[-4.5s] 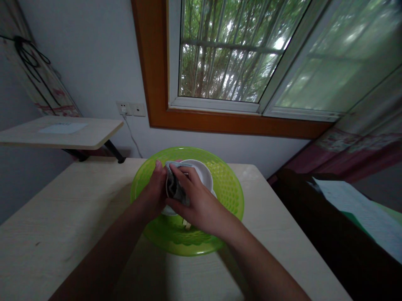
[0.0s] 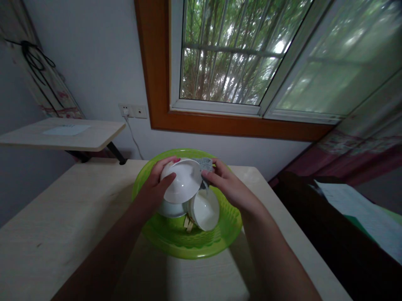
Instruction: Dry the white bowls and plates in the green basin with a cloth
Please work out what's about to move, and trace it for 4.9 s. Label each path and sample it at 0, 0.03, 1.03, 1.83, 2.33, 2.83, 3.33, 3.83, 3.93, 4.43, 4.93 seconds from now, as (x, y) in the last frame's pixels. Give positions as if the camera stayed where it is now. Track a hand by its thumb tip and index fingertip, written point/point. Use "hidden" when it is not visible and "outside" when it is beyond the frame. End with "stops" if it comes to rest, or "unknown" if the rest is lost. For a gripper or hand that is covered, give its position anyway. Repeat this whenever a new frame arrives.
white floral bowl: (181, 181) (181, 181) (186, 176) (188, 175) (185, 175) (188, 175) (181, 172) (184, 173) (187, 173) stops
gray cloth: (207, 170) (206, 170) (201, 166) (205, 169) (201, 168) (202, 166) (199, 168) (203, 174) (203, 179) (201, 173) (204, 173)
left hand: (175, 173)/(175, 159) (175, 174)/(175, 159) (171, 182)/(173, 170) (169, 179)/(169, 156) (170, 178)/(171, 175) (171, 181)/(173, 166) (166, 172)/(167, 162) (168, 176)/(171, 162) (171, 177)/(173, 163) (169, 182)/(170, 165) (170, 181)/(174, 173)
right hand: (203, 171)/(201, 165) (201, 174)/(199, 165) (203, 177)/(196, 165) (205, 179)/(199, 174) (203, 179)/(197, 168) (206, 177)/(197, 167) (196, 176)/(192, 160) (200, 179)/(193, 161) (201, 179)/(193, 164) (206, 178)/(197, 166) (205, 178)/(197, 170)

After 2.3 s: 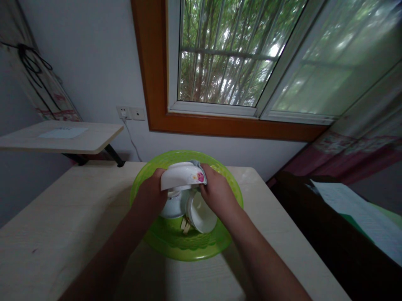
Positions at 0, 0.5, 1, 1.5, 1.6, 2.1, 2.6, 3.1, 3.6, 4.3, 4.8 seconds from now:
gray cloth: (199, 170) (200, 168) (197, 169) (201, 175) (201, 180) (199, 174) (202, 175) (202, 176) (194, 173) (192, 176) (195, 183)
left hand: (168, 179)/(170, 177) (169, 182)/(171, 167) (164, 174)/(165, 164) (167, 178)/(169, 164) (169, 179)/(171, 165) (167, 184)/(169, 167) (169, 183)/(173, 175) (168, 181)/(171, 179) (163, 180)/(168, 171) (160, 181)/(165, 178) (159, 177)/(164, 170)
right hand: (201, 181)/(195, 170) (204, 178)/(195, 169) (194, 177)/(190, 161) (198, 180)/(191, 163) (199, 180)/(191, 165) (204, 179)/(195, 167) (203, 179)/(195, 171) (201, 183)/(195, 170) (199, 178)/(192, 168) (197, 182)/(190, 166) (199, 191)/(187, 170)

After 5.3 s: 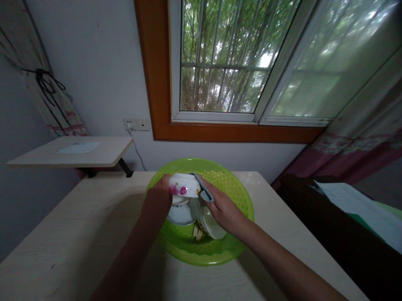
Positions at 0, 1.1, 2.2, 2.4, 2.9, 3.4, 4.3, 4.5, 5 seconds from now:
gray cloth: (203, 189) (189, 189) (203, 185) (207, 184) (208, 186) (188, 184) (201, 181) (203, 182) (209, 183)
left hand: (170, 186)/(173, 181) (171, 186)/(174, 183) (168, 185)/(172, 179) (171, 188)/(175, 177) (174, 186)/(176, 185) (170, 190)/(175, 184) (173, 185)/(177, 175) (172, 184)/(176, 172) (180, 190)/(170, 164)
right hand: (205, 198)/(196, 177) (197, 197)/(184, 178) (202, 195)/(196, 173) (206, 192)/(199, 174) (206, 186)/(199, 180) (194, 187)/(184, 173) (193, 176)/(186, 182) (196, 172)/(187, 180) (201, 168)/(196, 171)

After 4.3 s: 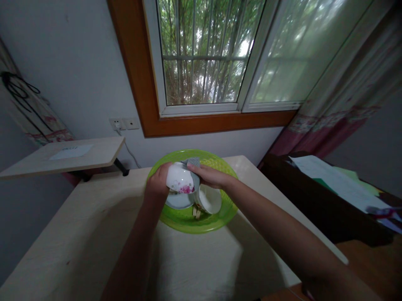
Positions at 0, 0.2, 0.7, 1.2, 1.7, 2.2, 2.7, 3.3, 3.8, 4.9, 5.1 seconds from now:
white floral bowl: (181, 178) (181, 177) (183, 172) (181, 169) (173, 177) (177, 180) (174, 178) (174, 176) (172, 179) (174, 177) (173, 181)
gray cloth: (194, 168) (196, 169) (201, 169) (199, 170) (204, 168) (202, 157) (181, 182) (179, 177) (176, 176) (181, 179) (177, 177)
left hand: (169, 175)/(172, 166) (169, 175)/(171, 164) (177, 179)/(164, 157) (175, 169)/(177, 161) (163, 171)/(168, 167) (169, 174)/(172, 172) stops
right hand: (187, 165)/(181, 171) (189, 161)/(181, 169) (193, 157)/(189, 161) (195, 156)/(188, 161) (202, 155)/(204, 164) (195, 152)/(196, 154) (182, 180)/(174, 167) (179, 175)/(170, 162) (178, 188)/(167, 176) (183, 178)/(176, 164) (180, 188)/(169, 176)

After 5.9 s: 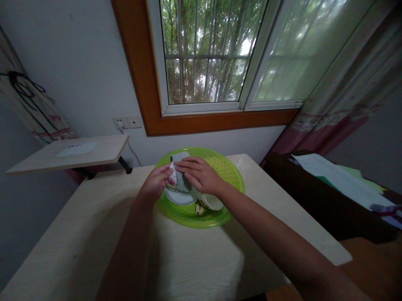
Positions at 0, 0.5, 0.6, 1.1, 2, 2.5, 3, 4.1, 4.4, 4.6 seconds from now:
left hand: (176, 170)/(178, 167) (177, 172)/(179, 169) (178, 172)/(179, 170) (178, 173)/(180, 169) (178, 173)/(179, 171) (180, 177)/(181, 170) (179, 179)/(181, 167) (178, 178)/(180, 167) stops
right hand: (187, 176)/(175, 169) (189, 171)/(178, 163) (188, 174)/(176, 168) (190, 165)/(181, 156) (188, 173)/(179, 167) (188, 171)/(177, 163) (188, 179)/(174, 174) (189, 176)/(173, 173) (194, 169)/(178, 159) (198, 169)/(182, 156)

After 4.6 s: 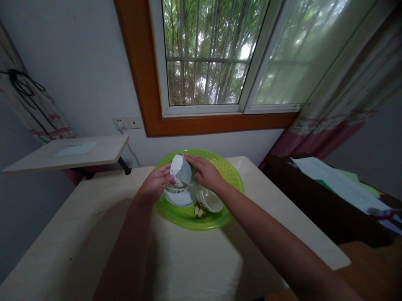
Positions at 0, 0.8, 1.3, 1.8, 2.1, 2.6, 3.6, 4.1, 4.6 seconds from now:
gray cloth: (185, 171) (185, 172) (183, 168) (183, 172) (183, 175) (178, 177) (185, 169) (183, 171) (187, 167)
left hand: (176, 178)/(179, 165) (173, 175)/(175, 162) (171, 173)/(173, 159) (177, 180)/(181, 166) (178, 181)/(183, 168) (177, 180)/(181, 167) (173, 176)/(175, 163) (176, 179)/(180, 166) (177, 183)/(182, 169)
right hand: (198, 170)/(182, 158) (193, 172)/(179, 160) (190, 179)/(174, 173) (188, 178)/(173, 171) (188, 174)/(178, 164) (184, 182)/(175, 177) (190, 168)/(185, 166) (188, 174)/(181, 169) (191, 164)/(184, 160)

